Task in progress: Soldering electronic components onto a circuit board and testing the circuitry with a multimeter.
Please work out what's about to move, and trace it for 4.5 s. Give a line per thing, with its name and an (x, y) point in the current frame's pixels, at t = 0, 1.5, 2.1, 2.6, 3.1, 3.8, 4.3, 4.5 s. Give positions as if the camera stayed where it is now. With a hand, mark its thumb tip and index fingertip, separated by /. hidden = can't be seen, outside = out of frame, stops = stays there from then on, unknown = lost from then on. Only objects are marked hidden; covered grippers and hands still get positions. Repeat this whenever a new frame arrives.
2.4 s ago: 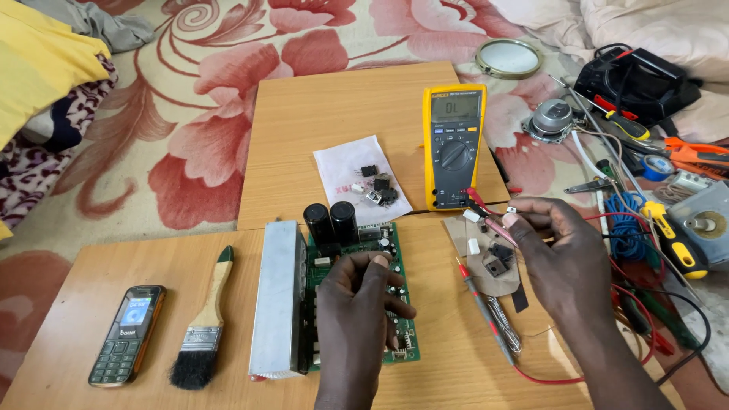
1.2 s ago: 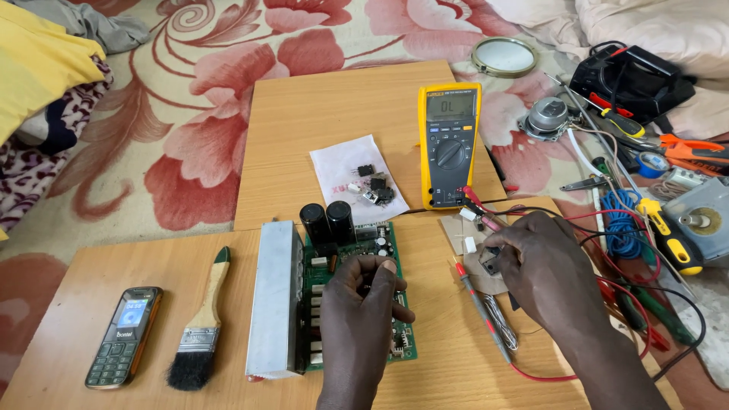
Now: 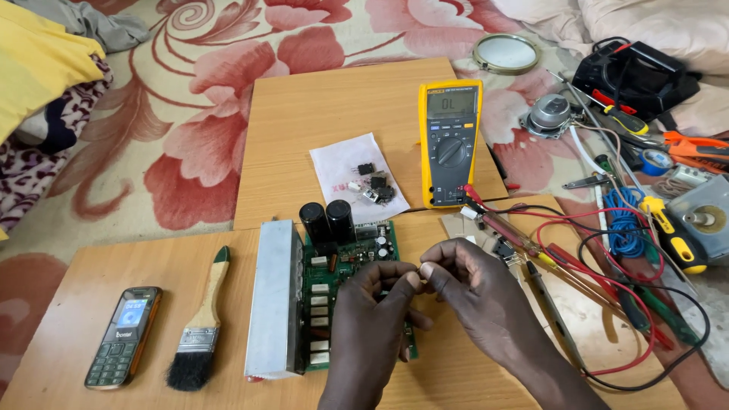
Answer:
left hand: (416, 269)/(421, 278) (416, 277)/(422, 290) (422, 280)/(428, 297) (423, 281)/(427, 299) (423, 282)/(429, 298) (420, 284)/(424, 298) stops
right hand: (427, 266)/(424, 264) (425, 272)/(418, 263) (432, 276)/(422, 268) (431, 279)/(422, 270) (432, 285)/(424, 278) (430, 284)/(421, 277) (435, 289)/(424, 279) (433, 282)/(424, 277)

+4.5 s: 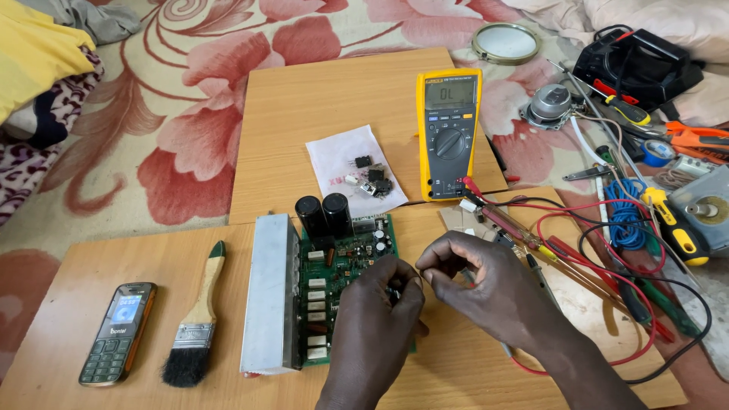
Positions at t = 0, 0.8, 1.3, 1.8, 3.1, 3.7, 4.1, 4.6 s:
tiny electronic component with wire legs: (419, 272) (407, 261) (407, 260) (409, 261) (403, 262) (410, 268) stops
left hand: (416, 280)/(420, 294) (403, 261)/(409, 267) (404, 257)/(411, 272) (405, 260)/(408, 269) (393, 255)/(401, 268) (398, 256)/(407, 274) (399, 258)/(410, 276) (401, 261)/(413, 277)
right hand: (432, 275)/(422, 270) (414, 264)/(409, 262) (412, 264)/(408, 258) (412, 265)/(404, 257) (414, 263)/(403, 259) (423, 265)/(409, 264) stops

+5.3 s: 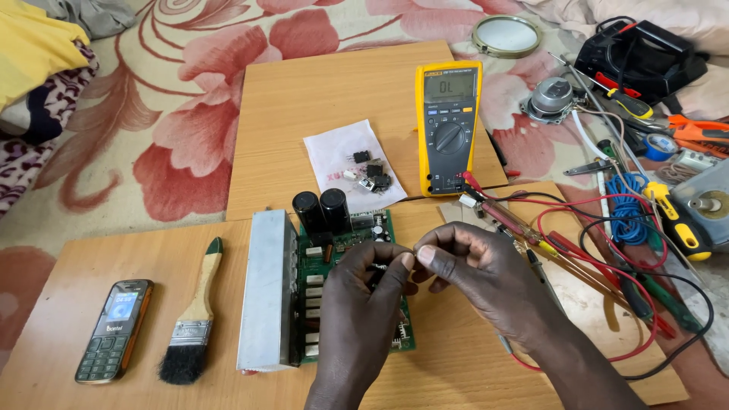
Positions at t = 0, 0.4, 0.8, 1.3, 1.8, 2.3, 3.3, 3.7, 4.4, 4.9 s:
red and grey multimeter probe: (505, 343) (505, 343) (505, 343) (505, 343) (505, 343) (505, 343) (589, 268) (570, 237) (548, 240) (543, 241)
black and grey multimeter probe: (547, 289) (547, 289) (547, 289) (547, 289) hidden hidden (546, 271) (519, 240) (503, 243) (500, 244)
tiny electronic component with wire legs: (413, 254) (406, 249) (404, 250) (411, 248) hidden hidden hidden hidden (457, 258) (459, 263)
left hand: (407, 256)/(411, 263) (400, 250)/(407, 260) (400, 249)/(405, 260) (407, 247)/(416, 256) (416, 241)/(421, 253) (434, 240)/(437, 252) (440, 239)/(445, 247) (444, 241)/(449, 252) (449, 252)/(458, 267) (452, 255)/(457, 270)
right hand: (421, 253)/(415, 259) (413, 253)/(409, 257) (413, 254)/(409, 256) (418, 247)/(410, 260) (460, 231)/(457, 234) (524, 228)/(519, 230) (547, 289)/(559, 289) (490, 246)/(487, 247) (478, 250)/(460, 261) (477, 252)/(461, 262)

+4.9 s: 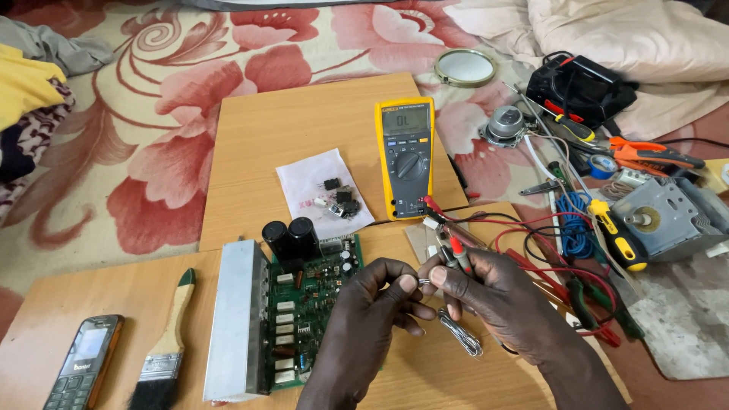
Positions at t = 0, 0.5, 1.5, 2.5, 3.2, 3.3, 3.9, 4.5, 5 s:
red and grey multimeter probe: (465, 263) (472, 260) (467, 261) (465, 262) (430, 263) (427, 270) (416, 272) (410, 268) (403, 264)
black and grey multimeter probe: (451, 263) (456, 257) (456, 260) (454, 261) (423, 291) (411, 280) (401, 292) (392, 288) (392, 287)
tiny electronic component with wire legs: (420, 281) (412, 264) (415, 265) (413, 268) (380, 260) (374, 260) hidden hidden hidden
left hand: (413, 275)/(418, 288) (406, 265)/(410, 275) (412, 267)/(415, 275) (411, 270)/(414, 267) (371, 259)/(378, 261) (368, 258)/(374, 260) (368, 260)/(372, 265) (360, 258)/(366, 262) (361, 256)/(367, 264)
right hand: (436, 271)/(423, 280) (439, 256)/(423, 260) (424, 262)/(425, 267) (421, 260)/(423, 268) (408, 264)/(400, 244) (401, 269)/(394, 263) (399, 280)/(395, 262) (407, 268)/(397, 255) (407, 269)/(399, 251)

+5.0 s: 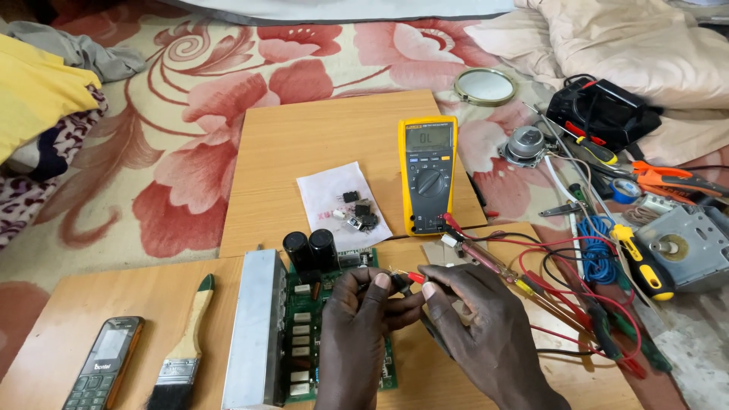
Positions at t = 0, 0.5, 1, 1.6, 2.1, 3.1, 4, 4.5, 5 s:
red and grey multimeter probe: (432, 285) (463, 292) (458, 307) (484, 270) (450, 341) (472, 296) (460, 296) stops
right hand: (430, 288)/(421, 269) (449, 296)/(440, 250) (439, 307)/(421, 273) (481, 268)/(469, 249) (449, 287)/(455, 317) (446, 281)/(440, 277) (437, 286)/(432, 280) (434, 283)/(423, 278) (436, 283)/(426, 277)

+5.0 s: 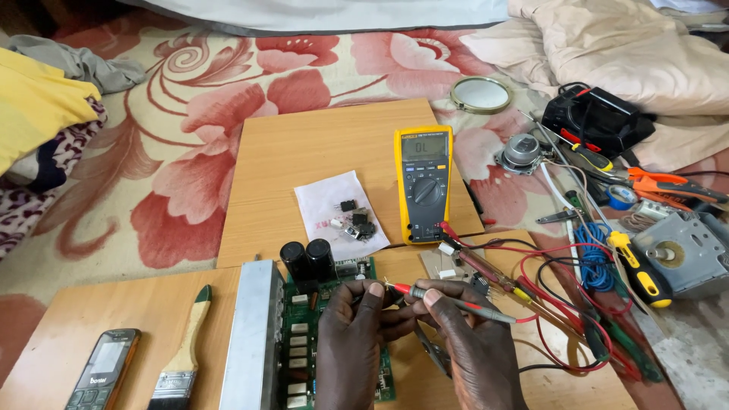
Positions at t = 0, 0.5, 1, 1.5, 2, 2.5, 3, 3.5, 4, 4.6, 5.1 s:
red and grey multimeter probe: (456, 303) (461, 297) (460, 297) (463, 296) (468, 295) (468, 296) (461, 293) (458, 292) (471, 291) (451, 314) (477, 297)
black and grey multimeter probe: (413, 323) (414, 324) (415, 324) (415, 325) (417, 327) (417, 328) (418, 328) (418, 329) (419, 326) (416, 316) (468, 292)
tiny electronic component with wire legs: (385, 285) (385, 284) (385, 284) (386, 284) (384, 286) (385, 287) (386, 286) (387, 288) (387, 286) (405, 292) (420, 297)
left hand: (377, 283)/(383, 291) (377, 281)/(384, 291) (379, 281)/(384, 291) (378, 282)/(385, 290) (372, 282)/(380, 291) (376, 282)/(384, 293) (377, 283)/(382, 291) (378, 284)/(382, 292) (379, 281)/(386, 290) (377, 279)/(383, 280) (409, 302)/(418, 300)
right hand: (433, 293)/(423, 287) (441, 286)/(429, 277) (440, 289)/(428, 278) (444, 288)/(433, 281) (453, 286)/(439, 290) (455, 288)/(442, 287) (441, 285)/(427, 278) (439, 284)/(424, 277) (458, 279)/(437, 271) (414, 317)/(402, 286) (432, 295)/(432, 284)

